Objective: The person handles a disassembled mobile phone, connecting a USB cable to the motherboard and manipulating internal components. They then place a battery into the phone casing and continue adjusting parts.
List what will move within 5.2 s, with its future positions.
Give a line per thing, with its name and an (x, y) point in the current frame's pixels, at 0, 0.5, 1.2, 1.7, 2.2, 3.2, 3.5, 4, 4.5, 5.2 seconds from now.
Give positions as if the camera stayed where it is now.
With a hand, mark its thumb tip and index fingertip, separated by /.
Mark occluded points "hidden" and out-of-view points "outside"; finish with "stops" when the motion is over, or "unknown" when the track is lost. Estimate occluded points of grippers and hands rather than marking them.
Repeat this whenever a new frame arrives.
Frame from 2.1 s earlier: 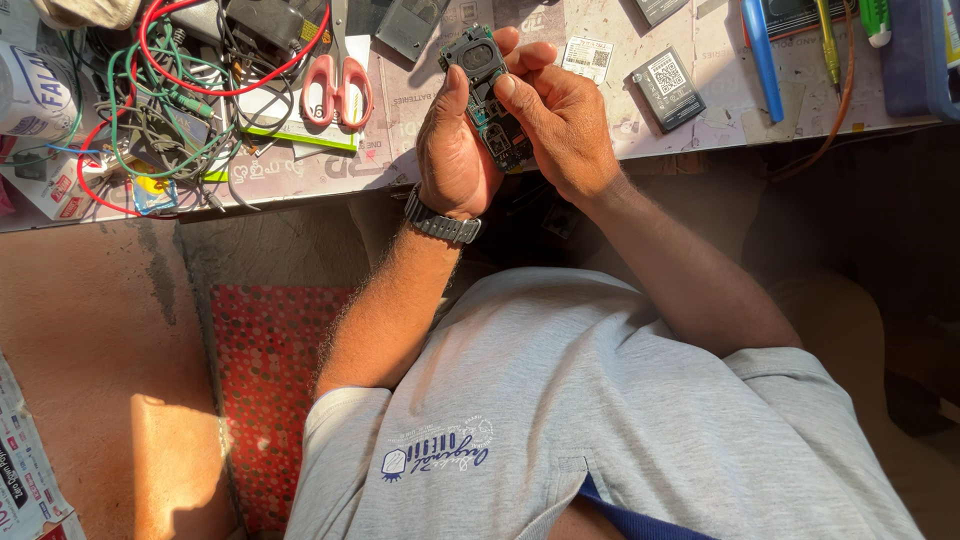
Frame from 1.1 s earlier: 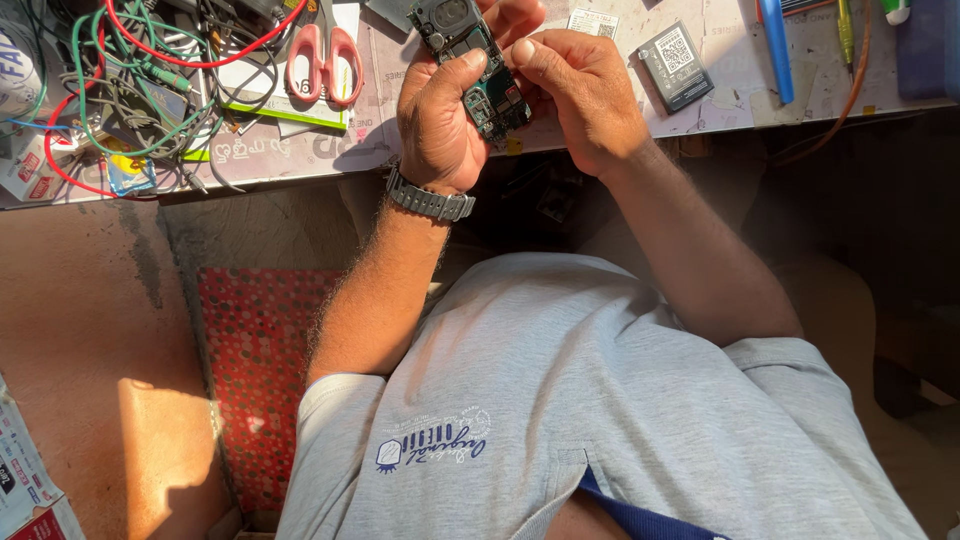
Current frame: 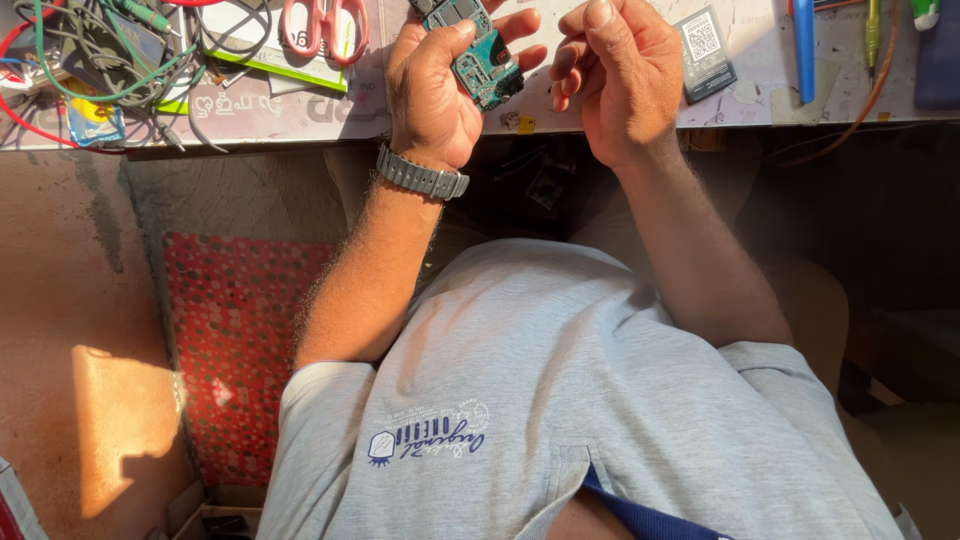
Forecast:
green phone circuit board: (468, 39) (479, 38) (475, 37) (471, 24) (484, 21) (496, 20) (495, 17) (510, 28) (518, 35) (520, 40)
metal shield with white barcode label: (622, 3) (622, 3) (622, 3) (622, 3) (622, 3) outside outside (555, 36) (521, 33) (520, 33)
left hand: (463, 27)/outside (471, 23)/outside (464, 31)/outside (460, 32)/outside (473, 21)/outside (480, 41)/outside (478, 37)/outside (486, 45)/outside (495, 58)/outside (506, 46)/outside
right hand: (607, 11)/(577, 29) (612, 16)/(580, 38) (575, 40)/(562, 39) (536, 90)/(546, 68) (684, 8)/outside (613, 28)/outside (617, 18)/outside (567, 42)/(572, 11) (543, 26)/outside (543, 23)/outside

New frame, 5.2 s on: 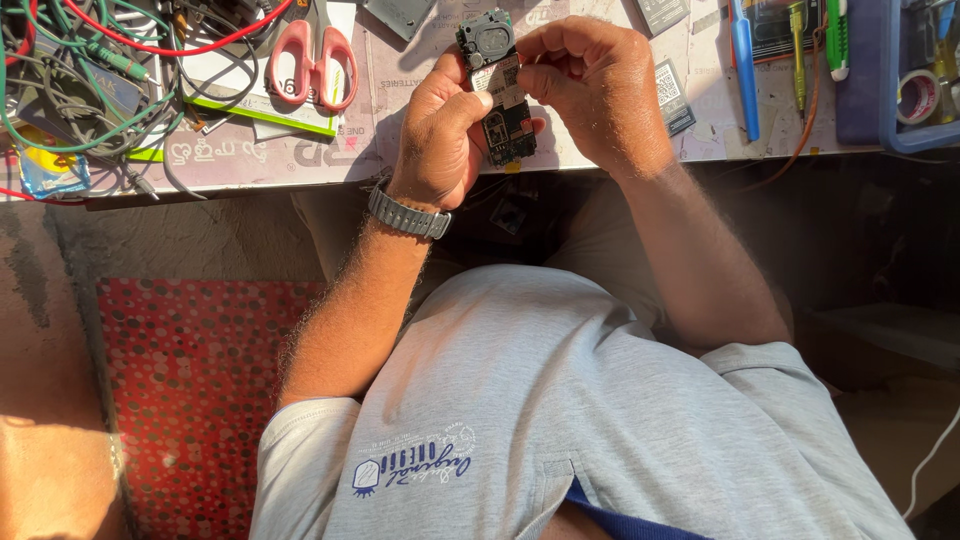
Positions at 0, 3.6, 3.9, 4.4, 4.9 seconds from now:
green phone circuit board: (497, 89) (518, 70) (512, 69) (530, 69) (532, 72)
metal shield with white barcode label: (498, 84) (522, 65) (519, 66) (532, 65) (536, 64)
left hand: (485, 95)/(506, 44) (511, 70)/(521, 13) (508, 73)/(522, 20) (514, 63)/(521, 51) (506, 61)/(511, 59)

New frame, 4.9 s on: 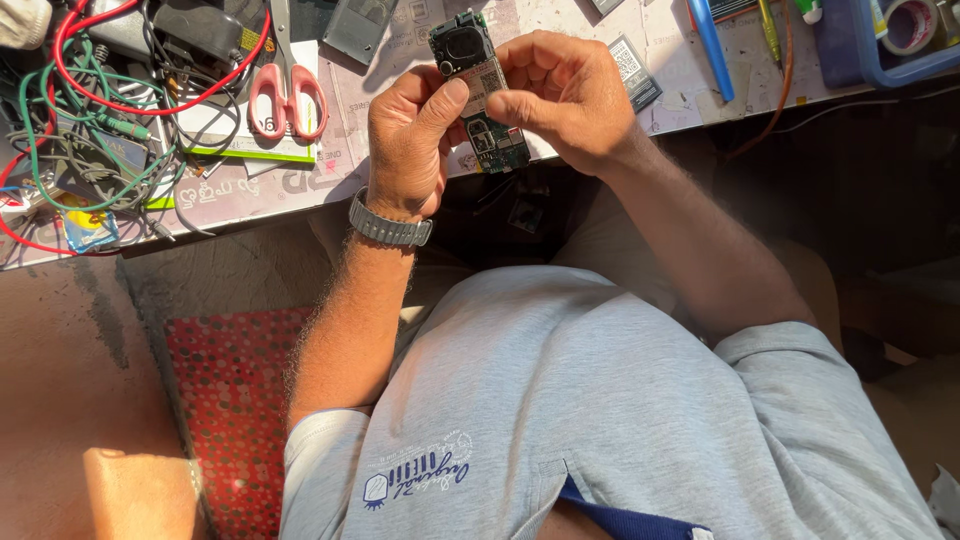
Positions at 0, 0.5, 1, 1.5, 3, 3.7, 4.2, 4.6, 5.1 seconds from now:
green phone circuit board: (478, 93) (463, 99) (464, 113) (461, 121) (479, 125) (469, 111) (469, 121) stops
metal shield with white barcode label: (480, 85) (466, 105) (468, 118) (465, 126) (480, 125) (468, 108) (469, 114) (465, 120) (474, 125)
left hand: (455, 86)/(462, 82) (438, 102)/(444, 86) (439, 114)/(443, 95) (433, 123)/(437, 107) (465, 124)/(464, 104) (439, 111)/(452, 75) (445, 111)/(457, 81) (449, 130)/(452, 88) (457, 141)/(449, 94)
right hand: (494, 105)/(484, 68) (480, 166)/(473, 79) (482, 161)/(478, 94) (483, 165)/(472, 103) (500, 112)/(500, 111) (490, 147)/(490, 105) (489, 143)/(493, 107) (485, 154)/(487, 111) (491, 159)/(495, 116)

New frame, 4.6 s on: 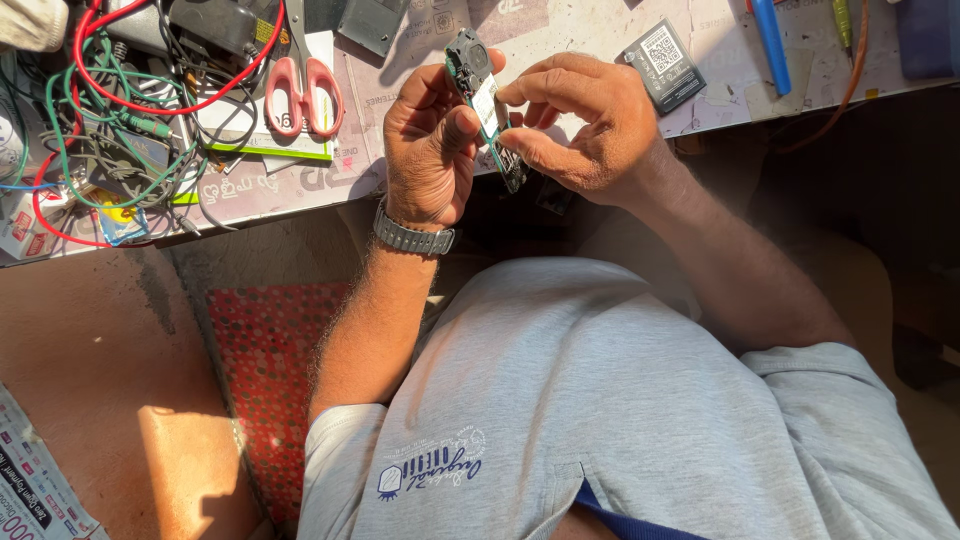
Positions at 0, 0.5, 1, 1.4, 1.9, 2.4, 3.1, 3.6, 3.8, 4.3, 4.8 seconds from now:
green phone circuit board: (486, 110) (492, 110) (491, 96) (477, 97) (481, 94) (476, 87) (482, 89) (494, 89) (496, 84) (510, 94) (511, 99)
metal shield with white barcode label: (485, 105) (494, 110) (490, 94) (476, 89) (478, 86) (468, 77) (482, 87) (494, 87) (494, 83) (509, 93) (510, 97)
left hand: (467, 116)/(472, 69) (475, 127)/(469, 75) (462, 94)/(472, 43) (435, 86)/(465, 45) (447, 85)/(465, 50) (445, 82)/(459, 40) (450, 102)/(465, 47) (461, 94)/(472, 44) (467, 84)/(475, 51) (488, 96)/(494, 74) (488, 93)/(495, 72)
right hand: (505, 143)/(508, 96) (512, 148)/(518, 100) (514, 111)/(520, 81) (516, 101)/(527, 81) (510, 108)/(505, 93) (505, 121)/(493, 87) (496, 133)/(516, 80) (497, 114)/(528, 71) (508, 86)/(520, 70) (522, 77)/(528, 78) (527, 83)/(525, 88)

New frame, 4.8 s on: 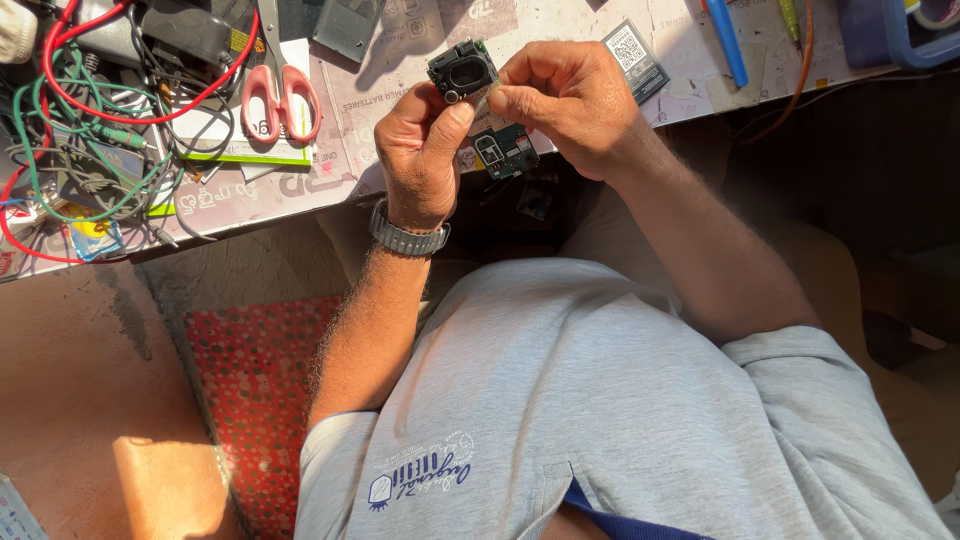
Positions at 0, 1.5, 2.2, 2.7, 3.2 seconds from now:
green phone circuit board: (483, 111) (491, 114) (481, 97) (403, 84) (379, 109)
metal shield with white barcode label: (482, 110) (490, 109) (480, 93) (405, 79) (380, 103)
left hand: (461, 106)/(466, 86) (467, 102)/(480, 111) (470, 102)/(472, 90) (376, 87)/(383, 65) (353, 104)/(366, 84)
right hand: (497, 95)/(496, 100) (498, 98)/(508, 107) (482, 111)/(487, 94) (580, 35)/(584, 17) (498, 33)/(497, 18)

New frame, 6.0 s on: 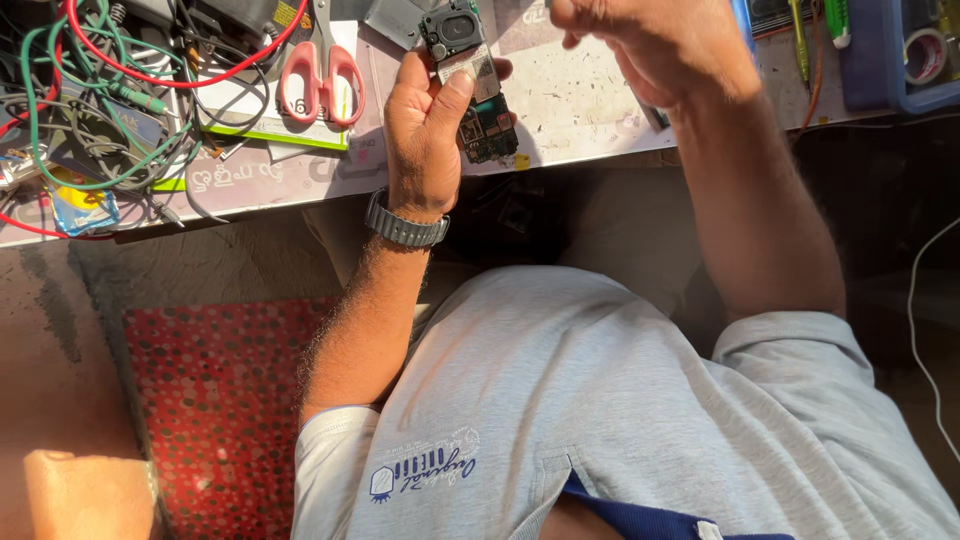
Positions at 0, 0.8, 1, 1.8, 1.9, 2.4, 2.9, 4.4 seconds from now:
green phone circuit board: (470, 79) (515, 90) (518, 92) (523, 93) (521, 92) (522, 92) (520, 90) (543, 75)
metal shield with white barcode label: (471, 75) (514, 79) (517, 80) (522, 80) (520, 79) (521, 80) (516, 77) (542, 64)
small plain metal shield: hidden hidden hidden hidden hidden hidden (517, 123) (530, 104)
left hand: (466, 73)/(473, 35) (502, 100)/(507, 42) (502, 103)/(507, 43) (501, 119)/(514, 47) (500, 118)/(513, 47) (503, 119)/(510, 46) (504, 118)/(508, 40) (520, 114)/(527, 82)
right hand: (572, 28)/(572, 20) (545, 126)/(545, 122) (534, 128)/(538, 121) (525, 132)/(536, 119) (527, 136)/(537, 119) (516, 142)/(527, 113) (554, 111)/(573, 89) (543, 118)/(558, 37)

